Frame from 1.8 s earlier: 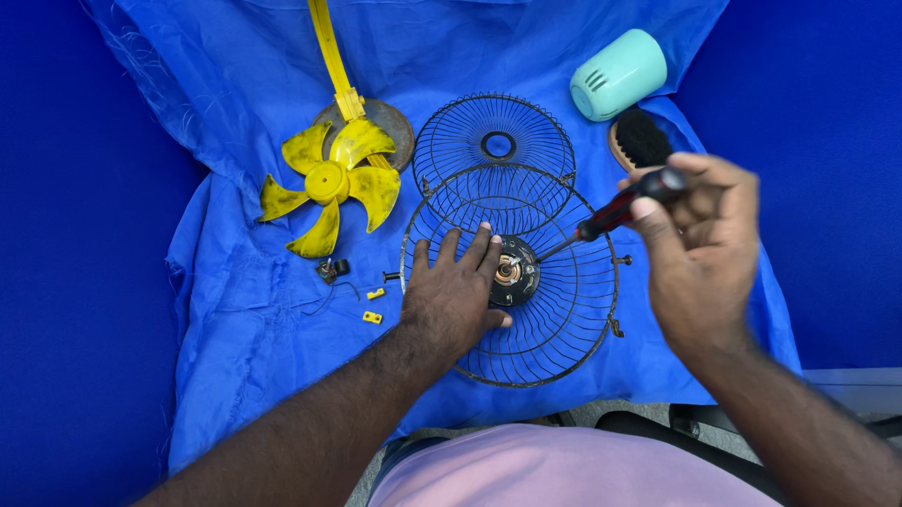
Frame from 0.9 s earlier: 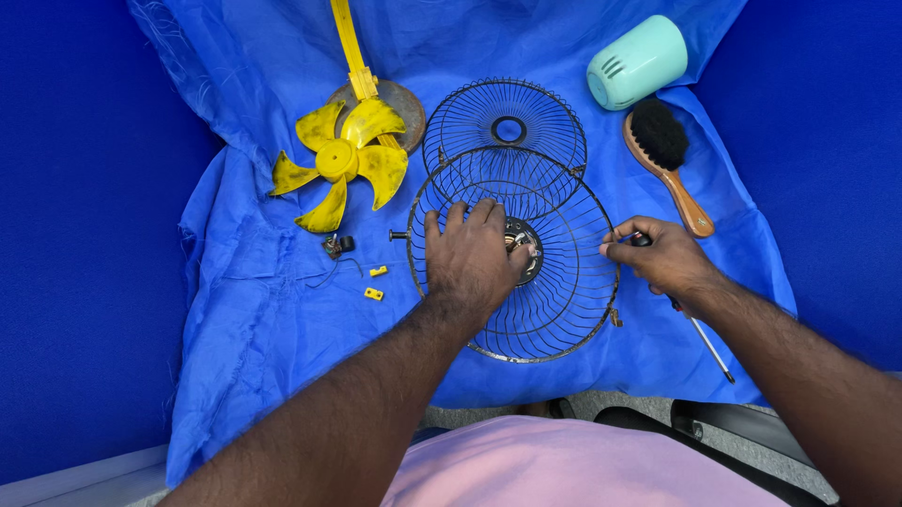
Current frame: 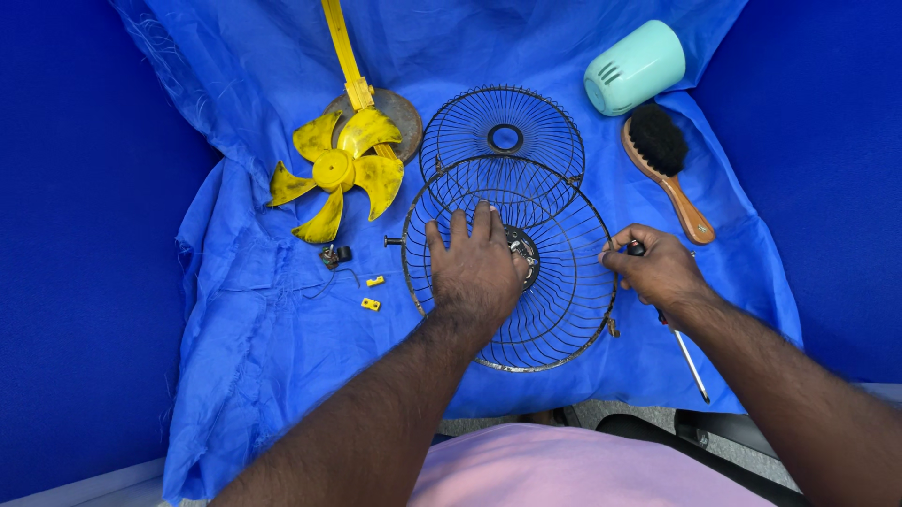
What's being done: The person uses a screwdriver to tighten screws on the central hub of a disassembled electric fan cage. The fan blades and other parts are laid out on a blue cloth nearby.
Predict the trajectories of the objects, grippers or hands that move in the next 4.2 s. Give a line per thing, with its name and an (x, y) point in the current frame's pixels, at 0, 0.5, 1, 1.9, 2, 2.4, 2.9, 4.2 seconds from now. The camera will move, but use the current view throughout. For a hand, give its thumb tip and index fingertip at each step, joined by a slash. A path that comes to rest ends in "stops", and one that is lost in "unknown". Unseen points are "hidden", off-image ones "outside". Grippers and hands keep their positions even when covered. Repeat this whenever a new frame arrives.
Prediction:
red and black screwdriver: (667, 315) (661, 319) (666, 313) (659, 326) (659, 326) (682, 309) (586, 215) (580, 231)
left hand: (520, 258)/(488, 208) (523, 259)/(489, 207) (469, 224)/(445, 172) (409, 210)/(449, 226) stops
right hand: (602, 259)/(607, 258) (603, 259)/(609, 260) (603, 257)/(607, 253) (605, 264)/(607, 261) (605, 265)/(608, 261) (631, 245)/(649, 224) (614, 185)/(619, 138) (603, 209)/(642, 190)

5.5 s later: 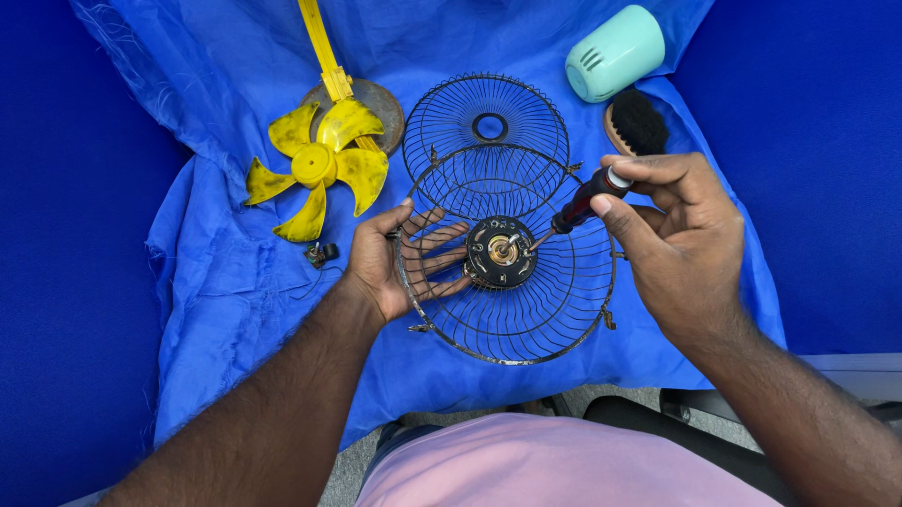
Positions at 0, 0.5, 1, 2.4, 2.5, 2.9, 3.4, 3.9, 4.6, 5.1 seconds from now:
red and black screwdriver: (569, 215) (568, 218) (650, 204) (536, 245) (535, 245) (549, 240) (738, 311) (673, 250) (672, 252) (601, 235)
small silver screw: hidden hidden hidden hidden hidden hidden hidden (649, 258) (599, 185) (502, 196)
left hand: (407, 199)/(445, 214) (407, 200)/(444, 216) (407, 198)/(442, 216) (408, 206)/(442, 223) (406, 210)/(442, 224) (407, 214)/(442, 226) (410, 214)/(436, 228) (382, 212)/(397, 226) (441, 186)/(435, 170) (500, 200)/(505, 189)
right hand: (602, 204)/(624, 170) (605, 217)/(624, 177) (718, 160)/(745, 113) (510, 253)/(522, 253) (508, 252)/(519, 251) (518, 252)/(524, 239) (680, 252)/(680, 246) (652, 268)/(649, 253) (608, 194)/(612, 190) (503, 197)/(517, 191)

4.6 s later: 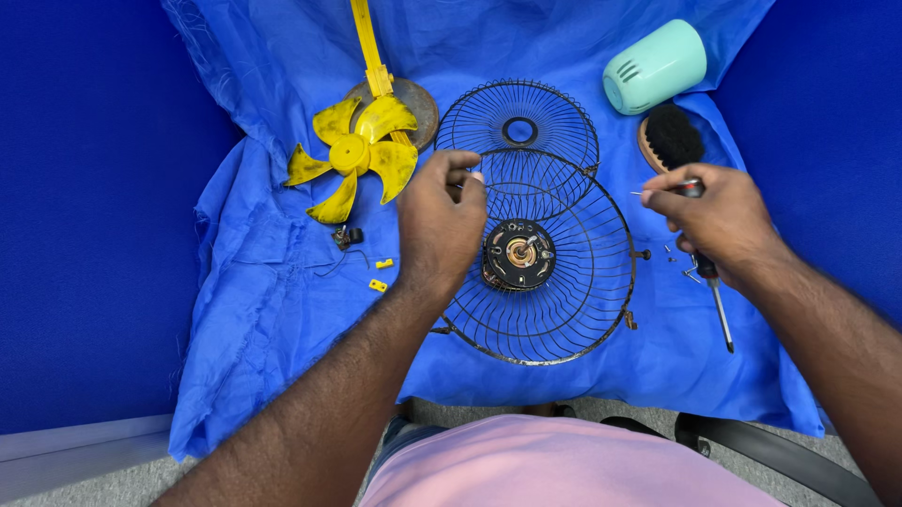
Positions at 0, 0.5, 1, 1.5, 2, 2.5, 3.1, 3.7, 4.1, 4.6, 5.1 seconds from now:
red and black screwdriver: (708, 268) (637, 241) (599, 155) (579, 138) (565, 149) (565, 153) (561, 160) (546, 157) (546, 160) stops
small silver screw: (637, 193) (539, 194) (518, 221) (529, 216) (526, 218) (527, 220) (531, 223) (522, 224) stops
left hand: (478, 178)/(474, 161) (535, 198)/(542, 188) (516, 218)/(519, 211) (523, 213)/(518, 203) (522, 213)/(519, 209) (522, 214)/(515, 216) (509, 209)/(502, 179) (438, 243)/(433, 209) (437, 248)/(436, 215) stops
right hand: (646, 203)/(651, 199) (540, 194)/(554, 190) (622, 99)/(623, 39) (603, 85)/(610, 29) (576, 108)/(581, 54) (574, 116)/(578, 64) (567, 125)/(591, 71) (563, 135)/(571, 70) (556, 133)/(566, 72) (558, 139)/(580, 89) (559, 135)/(580, 90)

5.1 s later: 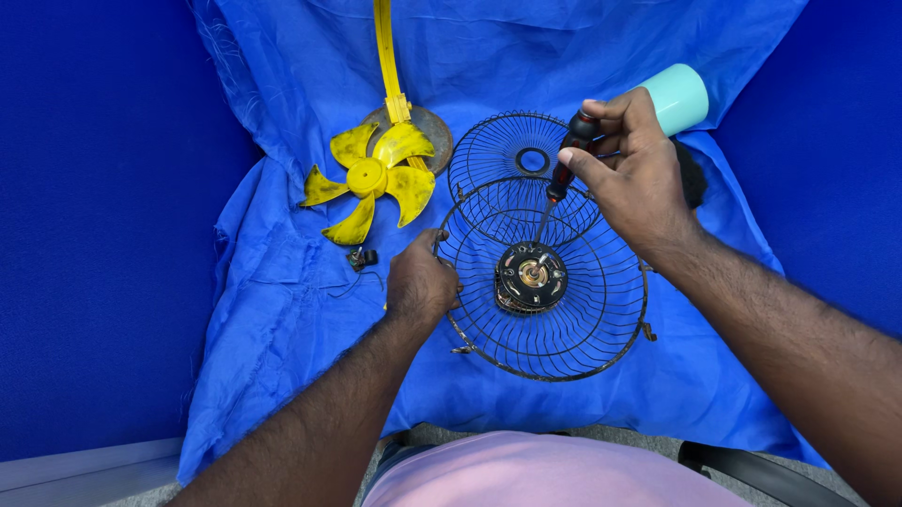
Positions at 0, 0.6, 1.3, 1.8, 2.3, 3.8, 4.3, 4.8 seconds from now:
right hand: (569, 155)/(590, 113) (575, 158)/(590, 116) (573, 159)/(591, 114) (574, 165)/(597, 125) (583, 162)/(614, 136) (571, 166)/(590, 132) (564, 174)/(589, 144) (574, 170)/(597, 137)

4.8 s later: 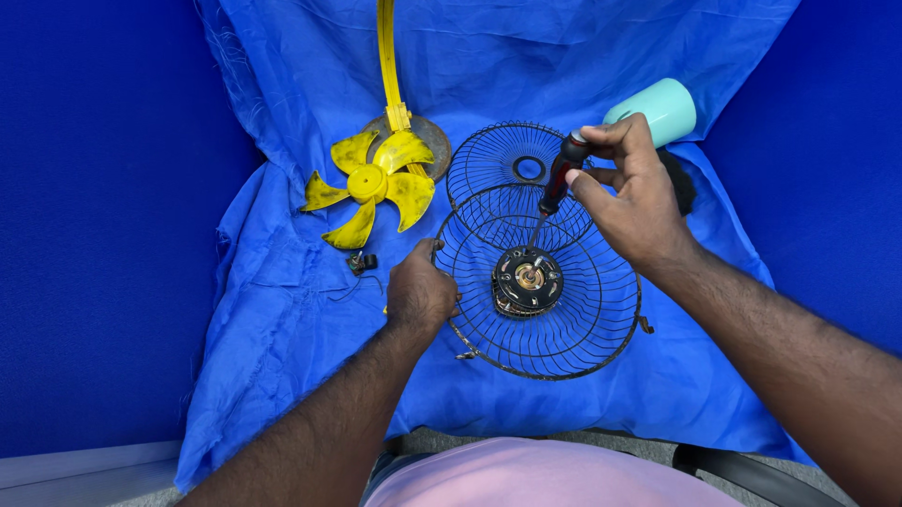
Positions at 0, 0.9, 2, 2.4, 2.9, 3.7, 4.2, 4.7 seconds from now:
red and black screwdriver: (551, 197) (551, 197) (548, 204) (550, 200) (547, 199) (555, 197) (588, 211) (653, 183)
left hand: (442, 278)/(439, 244) (447, 280)/(442, 246) (446, 279)/(440, 246) (447, 279)/(441, 245) (446, 278)/(440, 246) (444, 277)/(439, 243) (446, 269)/(443, 237) (455, 263)/(437, 234)
right hand: (569, 176)/(591, 143) (568, 173)/(581, 138) (556, 179)/(577, 143) (562, 171)/(583, 143) (562, 175)/(582, 139) (560, 176)/(588, 137) (607, 186)/(633, 162) (729, 148)/(734, 156)

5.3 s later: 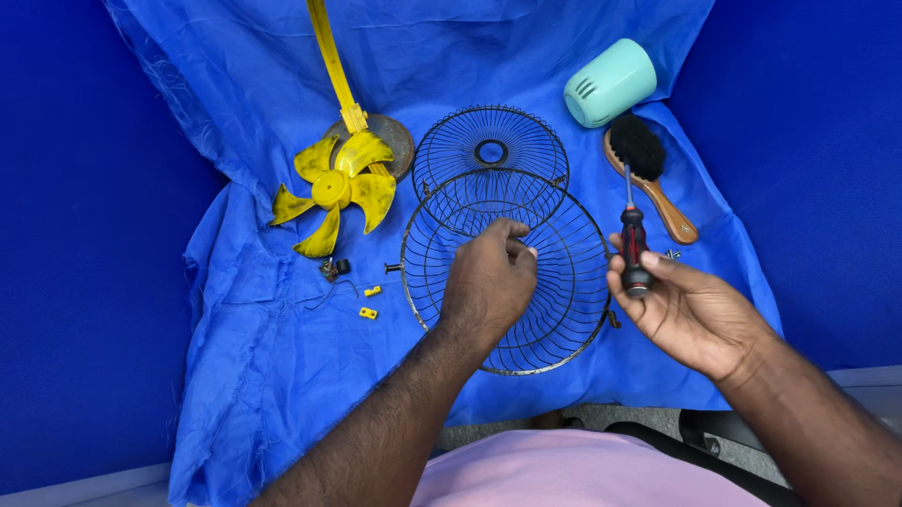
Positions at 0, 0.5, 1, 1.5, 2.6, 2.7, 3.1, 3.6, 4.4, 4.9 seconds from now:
red and black screwdriver: (633, 230) (721, 272) (689, 267) (694, 262) (692, 262) (699, 258) (687, 252) (687, 243) (695, 248) (695, 229)
left hand: (528, 256)/(522, 235) (555, 274)/(545, 264) (566, 278)/(556, 268) (568, 277)/(558, 267) (568, 277)/(559, 268) (566, 277)/(557, 269) (564, 277)/(555, 270) (561, 279)/(552, 270) (545, 284)/(540, 274) (550, 281)/(546, 272)
right hand: (647, 257)/(626, 243) (691, 281)/(690, 288) (658, 285)/(673, 274) (661, 277)/(673, 278) (660, 272)/(676, 283) (668, 268)/(681, 277) (663, 268)/(668, 259) (665, 262)/(672, 261) (680, 264)/(685, 256) (664, 244)/(669, 240)

